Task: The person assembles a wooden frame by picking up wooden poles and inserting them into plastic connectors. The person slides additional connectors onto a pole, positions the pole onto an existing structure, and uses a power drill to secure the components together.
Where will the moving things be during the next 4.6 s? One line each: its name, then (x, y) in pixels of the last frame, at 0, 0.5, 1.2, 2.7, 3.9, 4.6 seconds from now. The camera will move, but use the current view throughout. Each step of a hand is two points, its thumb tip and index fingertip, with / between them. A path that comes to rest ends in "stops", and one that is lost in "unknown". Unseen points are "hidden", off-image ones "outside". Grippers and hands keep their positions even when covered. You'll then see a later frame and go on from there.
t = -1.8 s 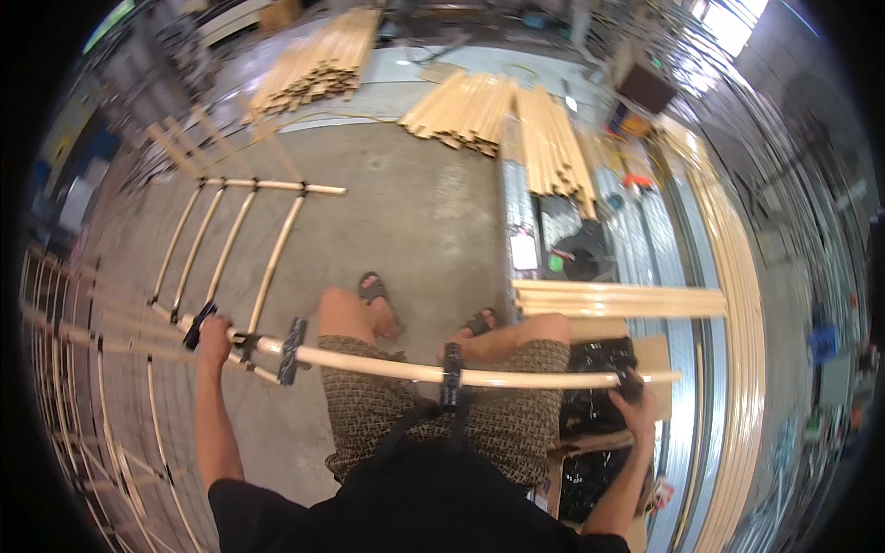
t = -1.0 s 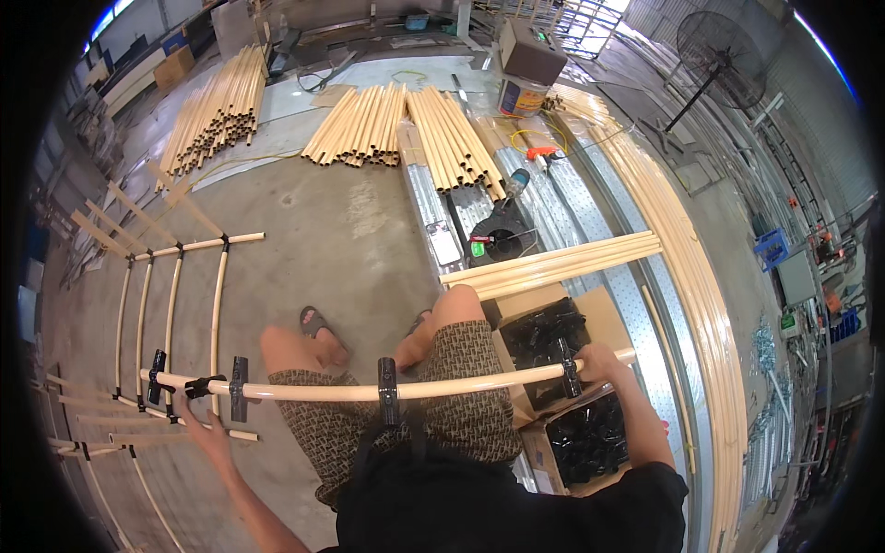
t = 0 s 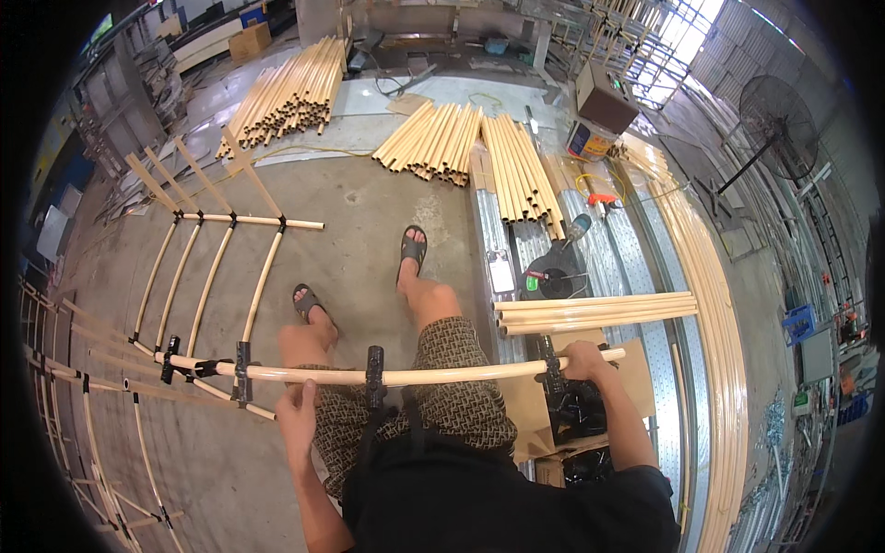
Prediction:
long wooden pole: (401, 377) (372, 334) (373, 240) (165, 155) (149, 174) (135, 155)
cordless power drill: (579, 227) (579, 227) (579, 227) hidden (337, 124) (342, 144)
black plastic connector: (550, 364) (284, 179) stops
left hand: (311, 384)/(311, 386) (312, 325)/(320, 322) (306, 240)/(307, 239) (133, 113)/(135, 116) (125, 151)/(116, 164) (129, 139)/(124, 148)
right hand: (559, 372)/(558, 359) (533, 331)/(537, 317) (516, 238)/(518, 223) (544, 163)/(561, 156) (345, 119)/(340, 109) (348, 138)/(342, 129)

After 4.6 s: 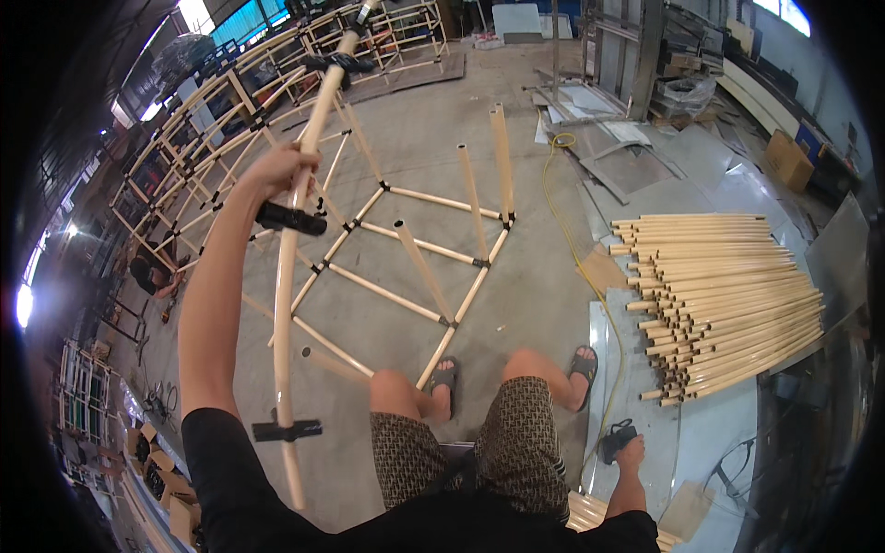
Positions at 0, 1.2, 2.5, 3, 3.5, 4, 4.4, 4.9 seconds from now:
long wooden pole: (295, 200) (374, 205) (385, 219) (384, 212) (383, 210) (387, 200) stops
cordless power drill: (617, 440) (625, 363) (558, 254) (557, 257) (554, 217) (545, 149) stops
black plastic connector: (460, 202) (460, 202) (460, 202) (460, 202) (450, 82) (447, 93) (452, 92) (465, 85)
left hand: (320, 158)/(317, 156) (372, 221)/(370, 215) (379, 233)/(372, 238) (379, 227)/(370, 229) (385, 218)/(372, 219) (382, 215)/(371, 212) (382, 212)/(371, 205) (375, 216)/(364, 206)
right hand: (620, 452)/(637, 439) (627, 371)/(641, 355) (567, 253)/(569, 247) (559, 257)/(562, 251) (448, 129)/(459, 130) (444, 142)/(451, 142) (450, 137)/(458, 137) (464, 126)/(473, 122)

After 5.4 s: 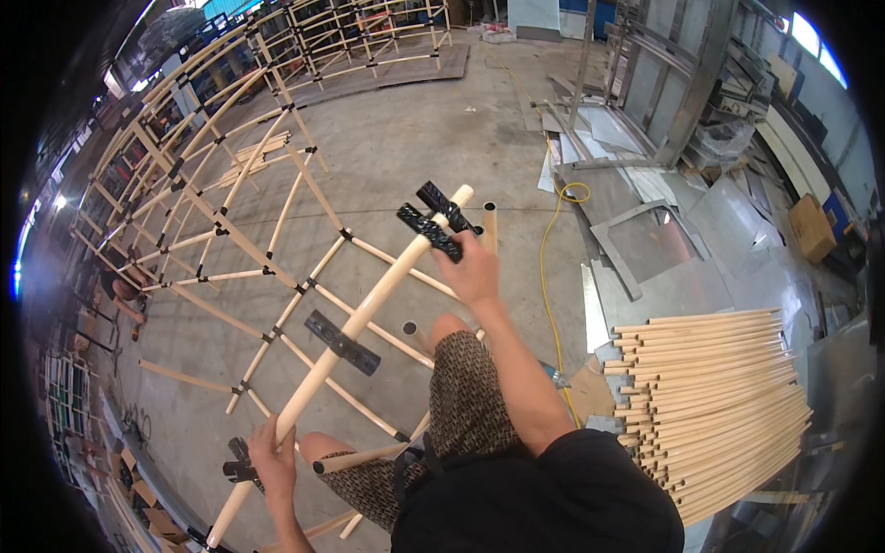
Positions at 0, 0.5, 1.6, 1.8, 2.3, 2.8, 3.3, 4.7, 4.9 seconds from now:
long wooden pole: (307, 390) (314, 390) (316, 370) (315, 362) (319, 349) (321, 346) (321, 345) (321, 343) (327, 352)
black plastic connector: (447, 209) (447, 209) (459, 179) (472, 169) (472, 174) (479, 172) (486, 178) stops
black plastic connector: (430, 232) (429, 235) (453, 202) (453, 202) (453, 202) (453, 202) (453, 202) (467, 200) (467, 200)
left hand: (291, 434)/(277, 420) (301, 434)/(287, 419) (304, 407)/(290, 395) (298, 404)/(282, 391) (297, 394)/(282, 378) (302, 387)/(287, 370) (298, 388)/(284, 370) (293, 389)/(279, 370) (302, 397)/(288, 378)
right hand: (437, 252)/(455, 243) (434, 254)/(448, 239) (464, 200)/(477, 192) (475, 192)/(486, 187) (476, 195)/(484, 188) (479, 193)/(487, 186) (485, 200)/(493, 195) (474, 228)/(486, 217) (478, 229)/(487, 219)

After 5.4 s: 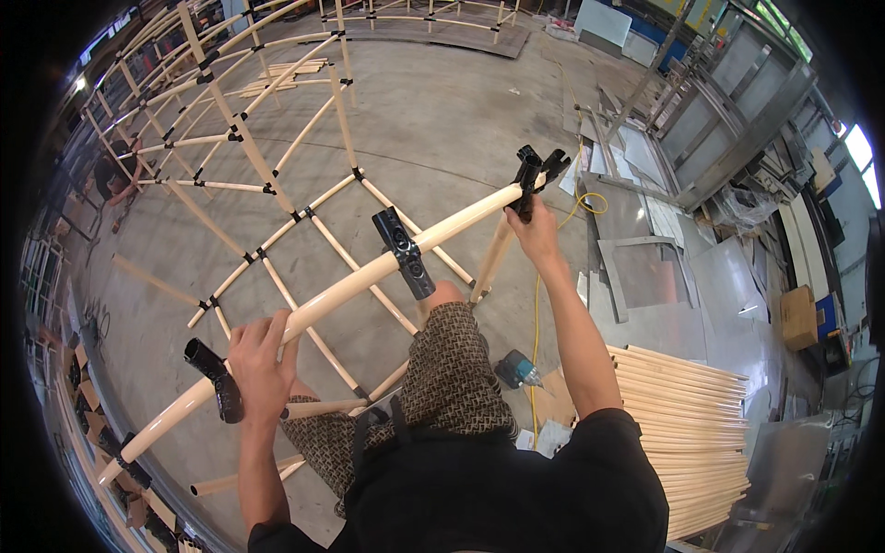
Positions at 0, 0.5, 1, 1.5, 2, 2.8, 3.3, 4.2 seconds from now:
long wooden pole: (332, 296) (328, 302) (329, 306) (333, 314) (329, 333) (276, 372) (283, 364) (292, 365)
black plastic connector: (216, 379) (216, 379) (216, 379) (216, 379) (216, 379) (216, 379) (210, 401) (246, 390)
left hand: (294, 336)/(287, 312) (298, 339)/(289, 312) (298, 338)/(291, 313) (307, 346)/(299, 320) (316, 352)/(311, 329) (316, 357)/(306, 331) (285, 423)/(267, 423) (291, 398)/(280, 399)
right hand: (509, 209)/(520, 202) (455, 264)/(466, 250) (411, 285)/(428, 271) (414, 285)/(429, 268) (422, 290)/(438, 274) (343, 297)/(329, 326) (343, 296)/(327, 324) (345, 306)/(330, 330)

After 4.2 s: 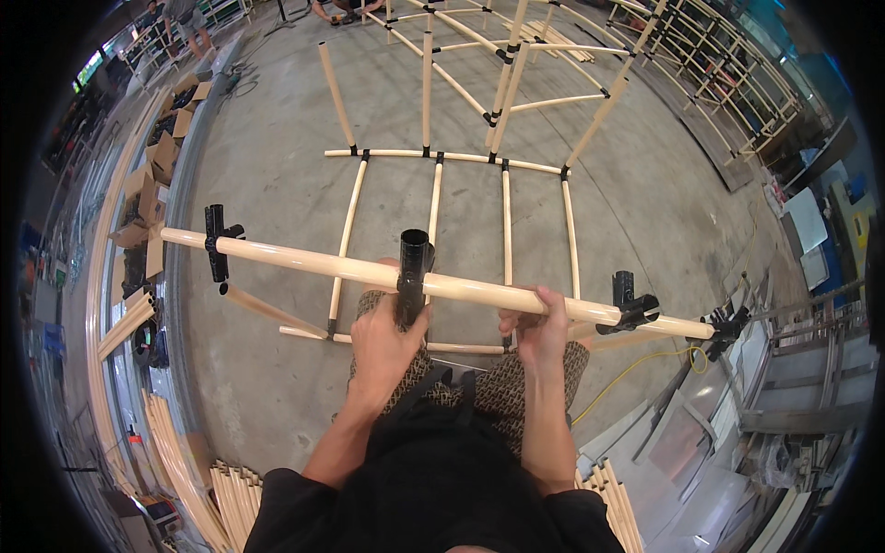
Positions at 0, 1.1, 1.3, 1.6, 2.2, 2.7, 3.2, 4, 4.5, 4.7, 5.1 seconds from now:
long wooden pole: (449, 286) (546, 305) (549, 306) (549, 305) (443, 306) (397, 309) (388, 305) (396, 305) (391, 297) (397, 284) (437, 299)
black plastic connector: (412, 276) (394, 281) (386, 282) (387, 288) (406, 288) stops
black plastic connector: (217, 242) (217, 242) (217, 242) (217, 242) (217, 242) (217, 242) (182, 296) (179, 287) (192, 278) (205, 265) (208, 279)
left hand: (423, 311)/(408, 302) (407, 303)/(396, 282) (404, 300)/(392, 278) (402, 297)/(392, 286) (422, 309)/(413, 283) (402, 334)/(389, 310) (230, 288)/(219, 280) (224, 285)/(212, 276) (229, 288)/(221, 282) (234, 282)/(224, 280) (241, 292)/(227, 287)
right hand: (544, 288)/(510, 291) (526, 291)/(502, 296) (522, 290)/(501, 297) (517, 292)/(495, 296) (538, 299)/(508, 301) (548, 294)/(514, 296) (553, 295)/(519, 295) (560, 296)/(527, 296) (558, 291)/(524, 291) (554, 283)/(522, 282) (547, 293)/(514, 291)

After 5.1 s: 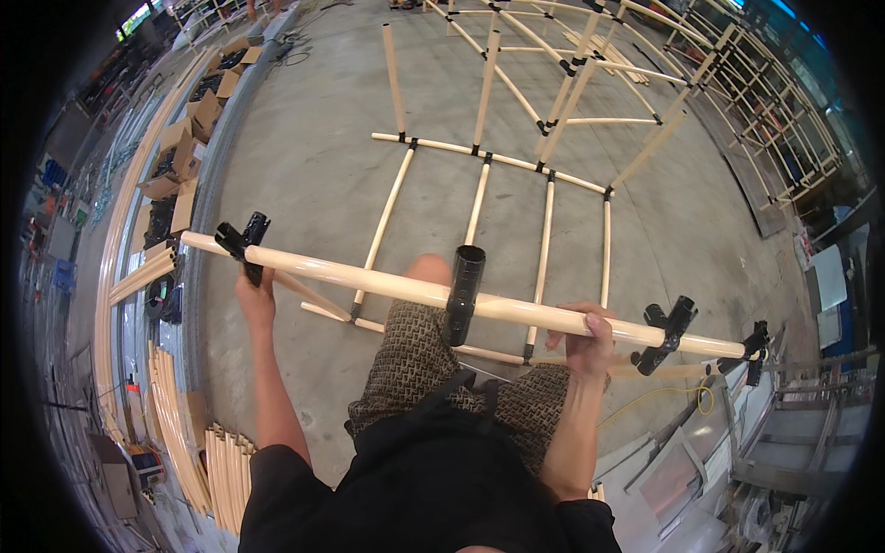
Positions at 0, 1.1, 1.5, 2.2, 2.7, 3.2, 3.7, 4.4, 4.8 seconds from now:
long wooden pole: (484, 306) (497, 309) (499, 311) (556, 330) (581, 324) (615, 330) (612, 327) (619, 332) (620, 333)
left hand: (274, 264)/(260, 257) (461, 326)/(447, 305) (464, 326)/(446, 310) (458, 338)/(445, 317) (619, 356)/(614, 330) (632, 354)/(638, 317) (634, 353)/(646, 311) stops
right hand: (593, 318)/(561, 310) (578, 319)/(546, 310) (581, 322)/(548, 315) (563, 324)/(542, 317) (550, 312)/(540, 314) (601, 384)/(609, 382) (618, 355)/(640, 354) (615, 353)/(633, 350) (720, 396)/(725, 396)

